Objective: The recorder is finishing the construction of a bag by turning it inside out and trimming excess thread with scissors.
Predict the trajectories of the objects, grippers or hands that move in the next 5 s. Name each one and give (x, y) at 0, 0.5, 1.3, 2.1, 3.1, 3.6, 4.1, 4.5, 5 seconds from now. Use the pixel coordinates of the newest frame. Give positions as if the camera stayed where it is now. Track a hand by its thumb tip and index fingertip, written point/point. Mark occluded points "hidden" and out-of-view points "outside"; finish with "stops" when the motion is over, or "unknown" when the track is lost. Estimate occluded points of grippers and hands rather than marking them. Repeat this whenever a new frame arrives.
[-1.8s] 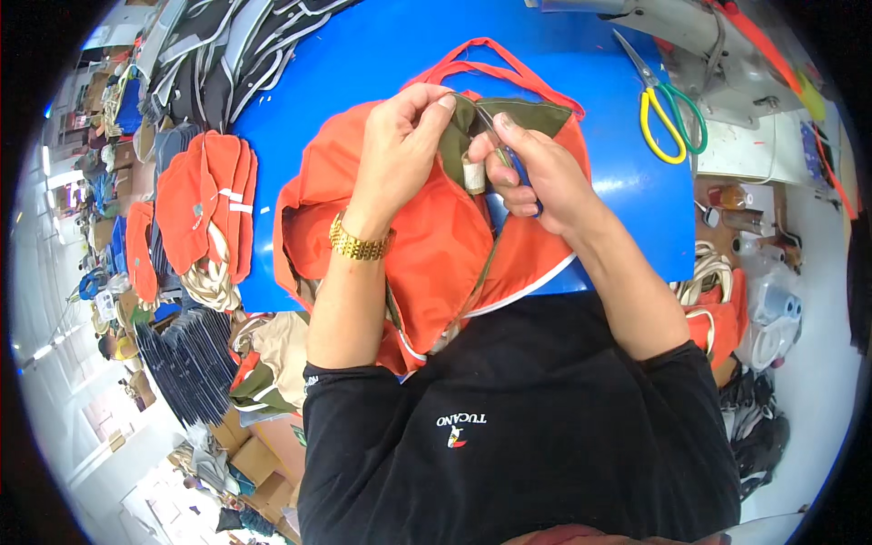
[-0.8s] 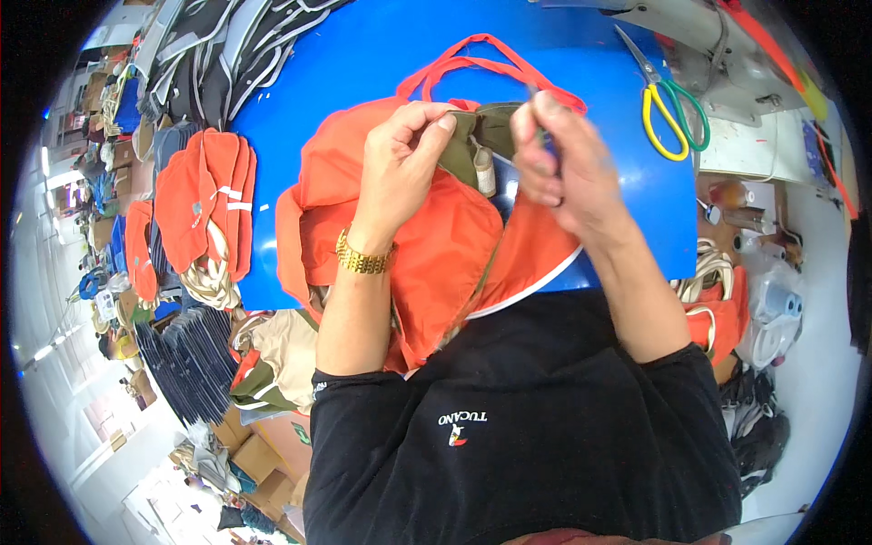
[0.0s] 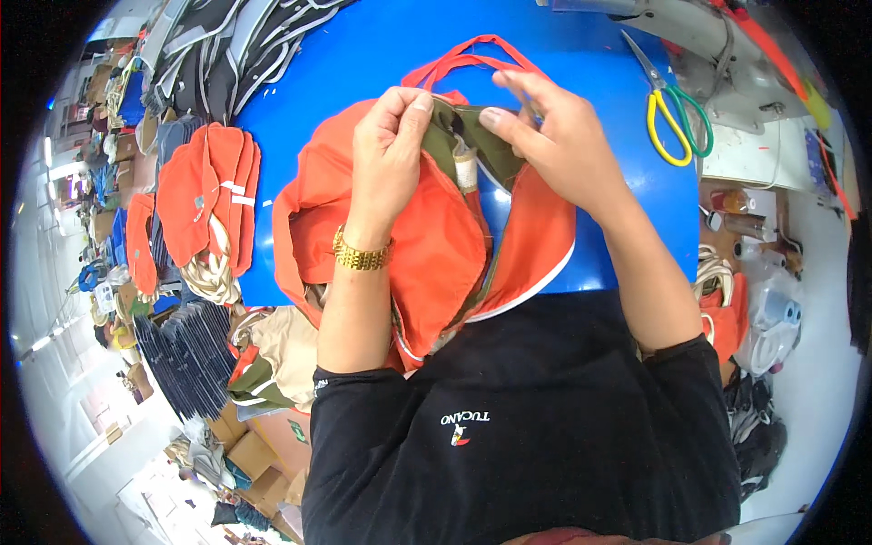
orange and olive fabric bag: (429, 232) (432, 233) (437, 234) (439, 238) (443, 245) (432, 247) stops
small blue thread snips: (527, 105) (550, 117) (511, 169) (512, 172) (527, 186) (540, 159) (528, 188) (504, 182) (505, 183)
left hand: (426, 99)/(440, 105) (451, 110)/(460, 119) (460, 122)/(470, 120) (467, 134)/(471, 127) (483, 148)/(486, 147) (437, 139)/(449, 144) (424, 125)/(440, 133) (420, 136)/(434, 143) (424, 138)/(435, 144)
right hand: (502, 105)/(507, 77) (513, 106)/(519, 112) (500, 129)/(475, 173) (501, 133)/(477, 174) (520, 162)/(513, 202) (500, 159)/(513, 153) (524, 142)/(486, 191) (496, 147)/(462, 188) (497, 148)/(464, 186)

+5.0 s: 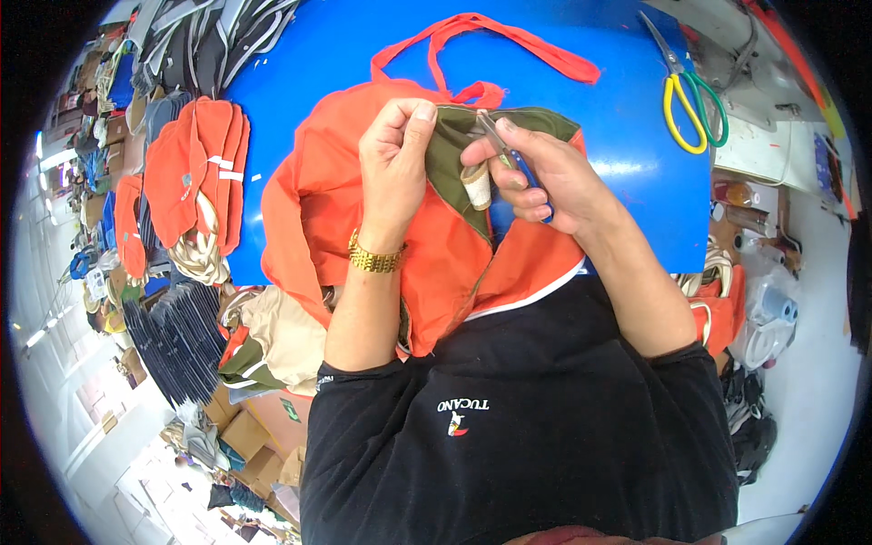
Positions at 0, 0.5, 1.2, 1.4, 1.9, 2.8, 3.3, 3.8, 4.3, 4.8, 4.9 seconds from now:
orange and olive fabric bag: (431, 221) (434, 218) (431, 216) (437, 221) (452, 212) (395, 230) (431, 224) (445, 233) (439, 232) stops
small blue thread snips: (512, 158) (509, 156) (555, 120) (568, 123) (729, 108) hidden hidden hidden hidden hidden hidden
long orange fabric strip: (481, 25) (481, 25) (481, 25) (481, 25) (481, 25) (481, 25) (481, 25) (482, 61) (468, 55) stops
left hand: (426, 107)/(438, 114) (436, 123)/(448, 133) (383, 123)/(390, 127) (378, 143)/(386, 142) (443, 160)/(449, 147) (430, 230)/(419, 210) (346, 209)/(342, 190) (454, 191)/(443, 172) (446, 188)/(441, 192) (330, 178)/(299, 143) (358, 157)/(326, 116)
right hand: (506, 121)/(469, 159) (501, 120)/(479, 157) (520, 132)/(547, 141) (547, 129)/(541, 123) (730, 116)/(736, 101) (464, 226)/(472, 212) (536, 181)/(554, 161) (506, 121)/(533, 144) (500, 219)/(503, 209) (525, 146)/(536, 122) (492, 136)/(506, 114)

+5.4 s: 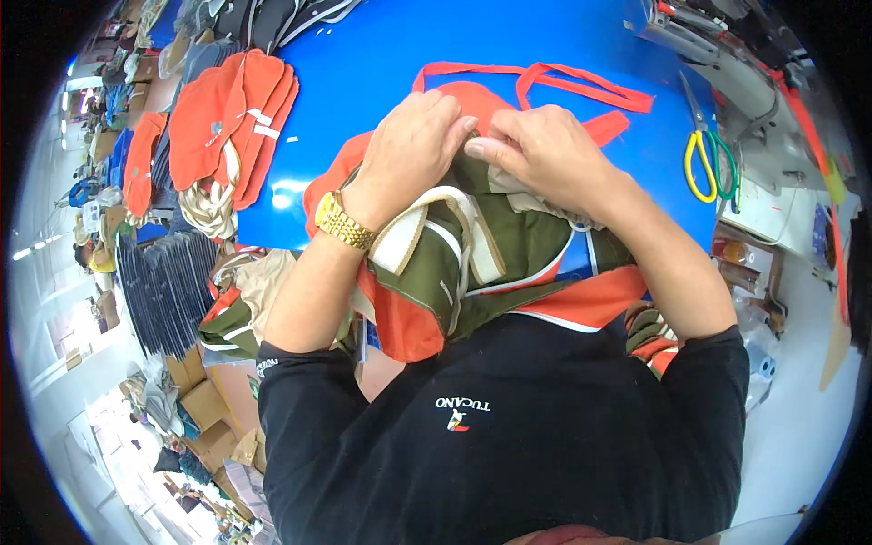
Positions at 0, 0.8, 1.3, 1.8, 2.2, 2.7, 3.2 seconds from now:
orange and olive fabric bag: (470, 225) (470, 231) (465, 225) (485, 222) (421, 131) (439, 141) (443, 139)
long orange fabric strip: (535, 74) (535, 74) (535, 74) (535, 74) (535, 74) (568, 83) hidden
left hand: (470, 122)/(448, 121) (360, 151)/(348, 162) (512, 316)/(482, 296) (415, 210)/(412, 174) (324, 11)/outside (434, 95)/(405, 62) (441, 90)/(407, 60)
right hand: (477, 147)/(508, 142) (508, 144)/(533, 124) (546, 119)/(549, 103) (596, 208)/(591, 159) (466, 242)/(456, 202) (593, 125)/(605, 109) (648, 371)/(651, 368)

